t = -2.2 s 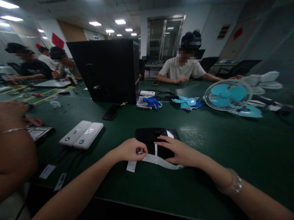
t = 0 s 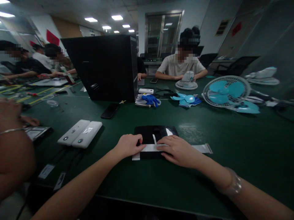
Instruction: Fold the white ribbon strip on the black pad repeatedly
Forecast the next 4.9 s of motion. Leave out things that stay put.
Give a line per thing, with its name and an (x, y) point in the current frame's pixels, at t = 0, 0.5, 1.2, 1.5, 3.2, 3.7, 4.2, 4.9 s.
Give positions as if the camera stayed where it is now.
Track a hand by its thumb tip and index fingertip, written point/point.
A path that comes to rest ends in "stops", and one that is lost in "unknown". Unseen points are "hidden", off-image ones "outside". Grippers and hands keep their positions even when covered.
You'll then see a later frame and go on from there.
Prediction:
white ribbon strip: (165, 148) (165, 148) (167, 146) (180, 133) hidden hidden hidden (171, 146)
black pad: (156, 141) (156, 141) (158, 139) (176, 127) hidden (253, 130) stops
left hand: (146, 145)/(141, 143) (146, 144)/(141, 145) (142, 134)/(138, 139) (141, 133)/(137, 139) (142, 136)/(138, 141) (142, 136)/(138, 141) (141, 132)/(141, 137) (146, 144)/(149, 142)
right hand: (164, 155)/(156, 150) (163, 155)/(155, 152) (165, 156)/(159, 135) (178, 138)/(178, 125) unknown

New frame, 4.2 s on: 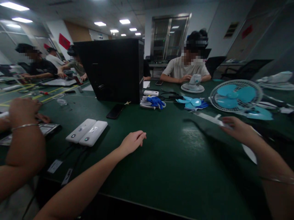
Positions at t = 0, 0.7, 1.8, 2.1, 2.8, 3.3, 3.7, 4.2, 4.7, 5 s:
white ribbon strip: hidden (175, 150) (178, 154) (177, 159) (173, 163) (171, 151) stops
black pad: (269, 137) (269, 137) (224, 131) (182, 131) (162, 144) stops
left hand: (146, 134)/(145, 139) (150, 146)/(153, 144) (151, 152)/(149, 150) (151, 158)/(151, 155) (151, 159)/(151, 158) (151, 148)/(149, 148) (151, 149)/(149, 146) (150, 150)/(148, 146) (148, 137)/(145, 141) (147, 136)/(144, 139)

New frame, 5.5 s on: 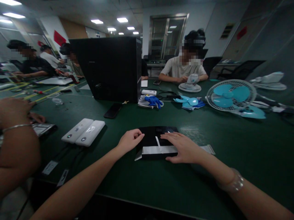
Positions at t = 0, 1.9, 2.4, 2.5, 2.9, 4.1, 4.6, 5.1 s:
white ribbon strip: (169, 149) (254, 134) (256, 138) (255, 138) (213, 124) (176, 159) (175, 161) (174, 164)
black pad: (159, 141) (260, 131) (261, 133) (261, 133) (261, 133) (261, 134) (255, 133) (198, 124)
left hand: (144, 135)/(142, 138) (143, 134)/(139, 142) (144, 133)/(139, 141) (144, 133)/(139, 141) (142, 131)/(145, 132) (149, 150)/(149, 151) (148, 155)/(147, 154) (149, 158)/(146, 157)
right hand: (168, 158)/(160, 137) (246, 132)/(264, 137) (246, 132)/(255, 130) (246, 132)/(255, 130) (208, 125)/(207, 120) (245, 127)/(263, 133) (239, 127)/(261, 131) (193, 130)/(199, 120)

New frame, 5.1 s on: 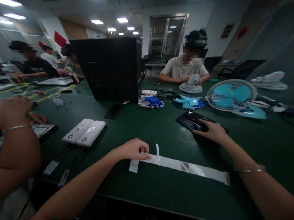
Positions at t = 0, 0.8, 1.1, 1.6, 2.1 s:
white ribbon strip: (175, 164) (174, 162) (170, 148) (170, 146) (171, 146)
black pad: (198, 124) (161, 139) stops
left hand: (149, 158)/(147, 157) (150, 154)/(148, 154) (152, 147)/(149, 148) (147, 141)/(149, 141) (147, 146)/(147, 145)
right hand: (194, 130)/(199, 120) (180, 138)/(173, 125) (173, 155)/(164, 144) (172, 149)/(161, 145) (170, 151)/(160, 146)

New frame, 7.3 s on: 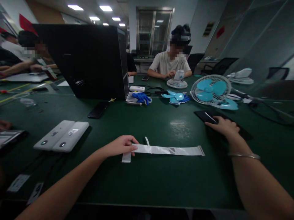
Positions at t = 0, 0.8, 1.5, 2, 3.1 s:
white ribbon strip: (163, 150) (162, 160) (158, 139) (157, 141) (157, 141)
black pad: (217, 122) (148, 134) stops
left hand: (138, 148)/(139, 147) (137, 160)/(140, 156) (133, 140)/(136, 137) (134, 141)/(135, 140) (129, 134)/(124, 140)
right hand: (205, 121)/(215, 118) (152, 150)/(145, 134) (158, 141)/(149, 138) (159, 143)/(148, 140) (155, 152)/(150, 143)

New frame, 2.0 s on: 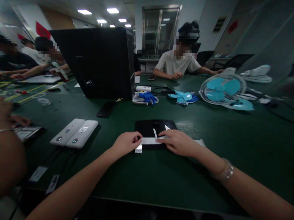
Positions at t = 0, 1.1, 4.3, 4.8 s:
white ribbon strip: (165, 141) (165, 142) (239, 123) (230, 125)
left hand: (141, 141)/(142, 139) (136, 134)/(132, 139) stops
right hand: (167, 143)/(156, 140) (163, 152)/(158, 143) (230, 124)/(235, 122) (226, 127)/(232, 125)

